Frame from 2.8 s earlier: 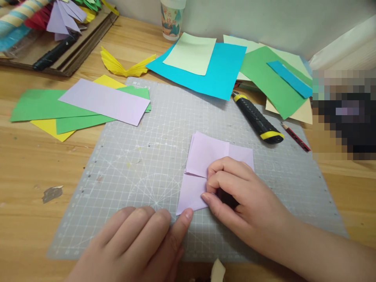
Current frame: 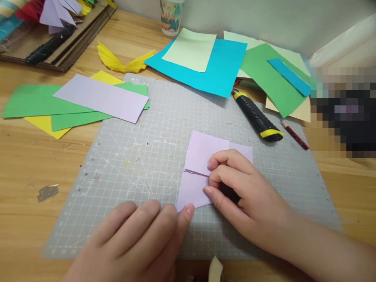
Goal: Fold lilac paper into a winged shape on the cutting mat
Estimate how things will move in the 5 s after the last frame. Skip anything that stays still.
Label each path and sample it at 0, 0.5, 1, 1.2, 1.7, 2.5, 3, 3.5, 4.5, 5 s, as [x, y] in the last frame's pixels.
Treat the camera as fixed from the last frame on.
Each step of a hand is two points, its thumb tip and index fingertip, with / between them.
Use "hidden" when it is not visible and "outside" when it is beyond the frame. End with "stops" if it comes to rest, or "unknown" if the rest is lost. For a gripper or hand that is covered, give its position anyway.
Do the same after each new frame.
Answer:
folded lilac origami paper: [207, 164] [208, 164] [213, 165] [212, 165] [212, 165] [211, 164] [214, 165] [202, 160] [205, 159] [202, 152]
right hand: [213, 184]/[216, 196] [217, 185]/[214, 189] [220, 245]/[201, 216] [217, 247]/[198, 213] [236, 232]/[216, 201] [234, 229]/[216, 206] [248, 154]/[241, 135] [241, 177]/[226, 163] [244, 178]/[229, 170] [248, 179]/[243, 184]

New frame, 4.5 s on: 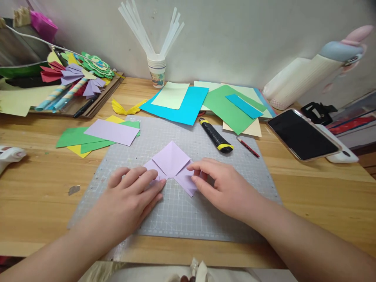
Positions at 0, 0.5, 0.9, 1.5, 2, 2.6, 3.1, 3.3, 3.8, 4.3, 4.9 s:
folded lilac origami paper: [171, 166] [172, 162] [169, 161] [167, 159] [169, 162] [170, 158] stops
left hand: [157, 193]/[163, 185] [187, 188]/[186, 185] [190, 183]/[187, 188] [173, 181]/[177, 190] [177, 185]/[177, 192] [177, 178]/[173, 184] [177, 179]/[172, 184] [178, 179]/[172, 184] [178, 180]/[173, 185] [178, 178]/[174, 184] [180, 181]/[175, 185]
right hand: [195, 177]/[187, 173] [202, 179]/[198, 183] [196, 191]/[195, 188] [205, 183]/[191, 176] [209, 192]/[192, 190] [207, 185]/[192, 188] [208, 196]/[189, 188] [207, 195]/[188, 186] [210, 196]/[194, 189] stops

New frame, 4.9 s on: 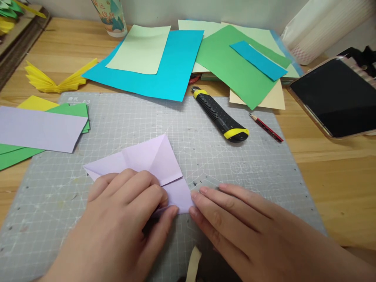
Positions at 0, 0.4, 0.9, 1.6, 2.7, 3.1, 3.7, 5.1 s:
left hand: [169, 208]/[162, 213] [166, 208]/[160, 216] [167, 207]/[163, 215] [167, 207]/[162, 214] [168, 205]/[162, 213] [169, 204]/[163, 212] [166, 207]/[163, 210] [163, 201]/[158, 206]
right hand: [225, 241]/[194, 214] [226, 252]/[197, 216] [222, 249]/[198, 219] [223, 235]/[195, 214] [228, 246]/[196, 220] [229, 247]/[200, 218] [216, 241]/[187, 216] [215, 238]/[184, 216]

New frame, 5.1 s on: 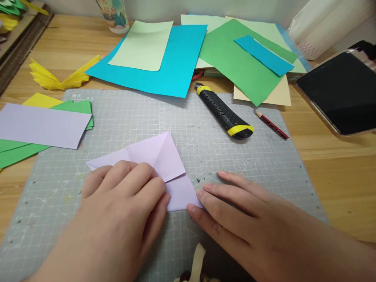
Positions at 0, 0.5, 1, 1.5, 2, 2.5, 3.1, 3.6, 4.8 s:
folded lilac origami paper: [150, 163] [150, 163] [149, 166] [152, 169] [150, 173] [152, 169] [147, 179] [150, 170] [167, 185]
left hand: [166, 197]/[161, 202] [164, 197]/[159, 203] [164, 191]/[156, 197] [167, 190]/[155, 191] [167, 190]/[156, 192] [166, 192]/[155, 195] [136, 171]/[132, 166] [112, 184]/[108, 183] [113, 169]/[134, 141]
right hand: [219, 233]/[187, 212] [219, 232]/[188, 211] [195, 233]/[172, 210] [179, 241]/[156, 212] outside/[183, 254] [193, 246]/[183, 215] [209, 221]/[217, 229] [180, 172]/[175, 139] [183, 166]/[184, 180]

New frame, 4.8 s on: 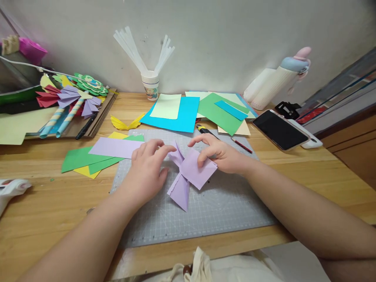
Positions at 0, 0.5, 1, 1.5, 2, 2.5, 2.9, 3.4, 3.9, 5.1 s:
folded lilac origami paper: [191, 173] [189, 173] [189, 172] [187, 165] [186, 165] [188, 163] [190, 162] [191, 159] [184, 163] [183, 162]
left hand: [165, 165]/[174, 151] [174, 172]/[176, 174] [174, 170]/[181, 156] [176, 171]/[177, 164] [189, 193]/[192, 192] [197, 185]/[198, 190] [197, 182]/[199, 190] [201, 186]/[200, 170] [183, 182]/[186, 189] [189, 173]/[189, 176]
right hand: [198, 162]/[200, 170] [210, 161]/[192, 160] [204, 189]/[192, 183] [204, 178]/[195, 170] [209, 180]/[199, 175] [211, 179]/[198, 173] [212, 184]/[199, 172] [211, 179]/[206, 180] [215, 190]/[198, 185] [217, 191]/[201, 189]

